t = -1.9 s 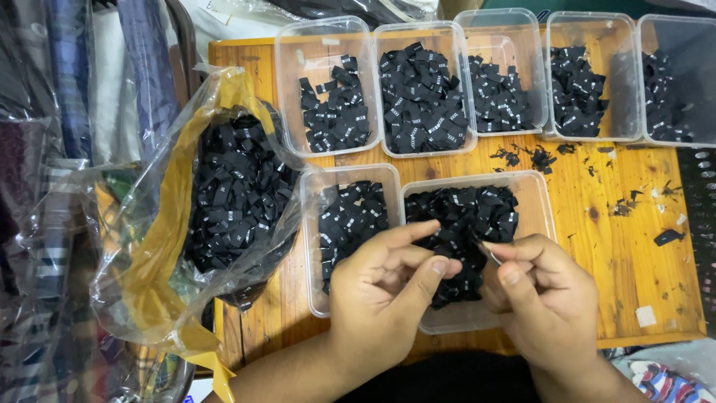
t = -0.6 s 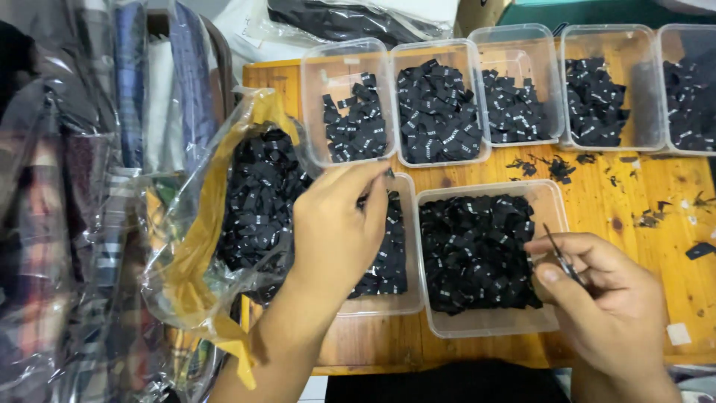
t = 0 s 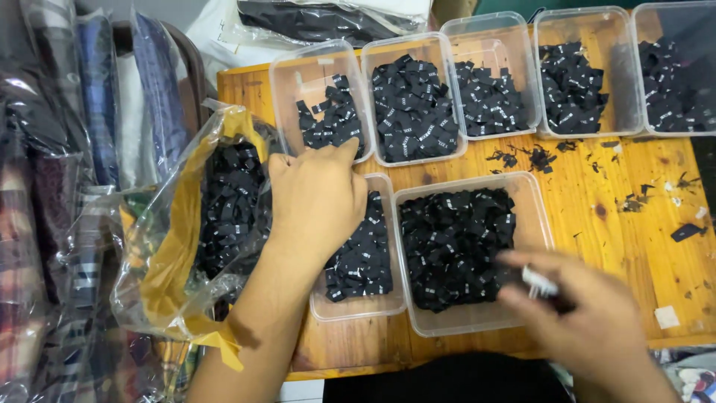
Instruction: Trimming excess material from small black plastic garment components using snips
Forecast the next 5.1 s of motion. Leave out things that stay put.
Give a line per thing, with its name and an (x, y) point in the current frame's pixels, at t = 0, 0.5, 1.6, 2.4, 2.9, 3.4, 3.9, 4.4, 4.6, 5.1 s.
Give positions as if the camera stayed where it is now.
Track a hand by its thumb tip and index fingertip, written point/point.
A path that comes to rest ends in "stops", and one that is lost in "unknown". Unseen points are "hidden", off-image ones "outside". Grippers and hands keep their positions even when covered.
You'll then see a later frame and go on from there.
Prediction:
metal thread snips: (539, 283) (485, 328) (489, 233) (522, 230) (498, 260) (522, 252) (506, 261) (480, 263) (496, 270) (490, 277)
small black garment tag: hidden hidden hidden hidden (448, 264) (433, 251) (447, 260) (422, 257) (430, 256) (446, 264)
large clear plastic tub of black tags: (474, 253) (477, 249) (470, 239) stops
left hand: (346, 176)/(352, 164) (348, 184)/(359, 179) (388, 208)/(390, 212) (407, 239)/(413, 225) (456, 281)/(452, 242) (437, 261)/(432, 238) (447, 272)/(435, 242) (424, 264)/(411, 261) (430, 265)/(427, 253) (437, 271)/(440, 265)
right hand: (504, 294)/(503, 258) (475, 334)/(467, 303) (539, 217)/(503, 226) (494, 240)/(485, 232) (470, 276)/(464, 277) (484, 264)/(471, 259) (465, 269)/(465, 276) (487, 278)/(469, 254) (500, 277)/(488, 258) (495, 290)/(482, 269)

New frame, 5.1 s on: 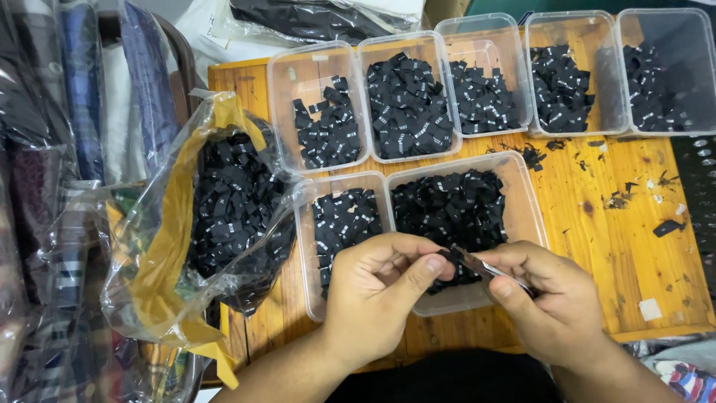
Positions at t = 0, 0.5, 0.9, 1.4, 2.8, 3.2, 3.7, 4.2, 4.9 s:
metal thread snips: (488, 270) (483, 276) (482, 273) (481, 276) (487, 284) (486, 284) (485, 284) (485, 255) (503, 247)
small black garment tag: (447, 255) (446, 260) (445, 257) (446, 262) (449, 272) (447, 272) (448, 270) (443, 253) (458, 267)
left hand: (439, 262)/(441, 257) (440, 265)/(443, 263) (438, 262)/(440, 259) (442, 266)/(442, 266) (449, 271)/(444, 279) (444, 271)/(442, 280) (446, 273)/(444, 279) (440, 270)/(445, 248) (441, 270)/(451, 229)
right hand: (494, 282)/(479, 262) (482, 283)/(471, 264) (479, 284)/(469, 262) (477, 286)/(465, 261) (473, 296)/(466, 263) (473, 298)/(466, 262) (474, 296)/(467, 265) (500, 272)/(482, 254) (474, 253)/(477, 256)

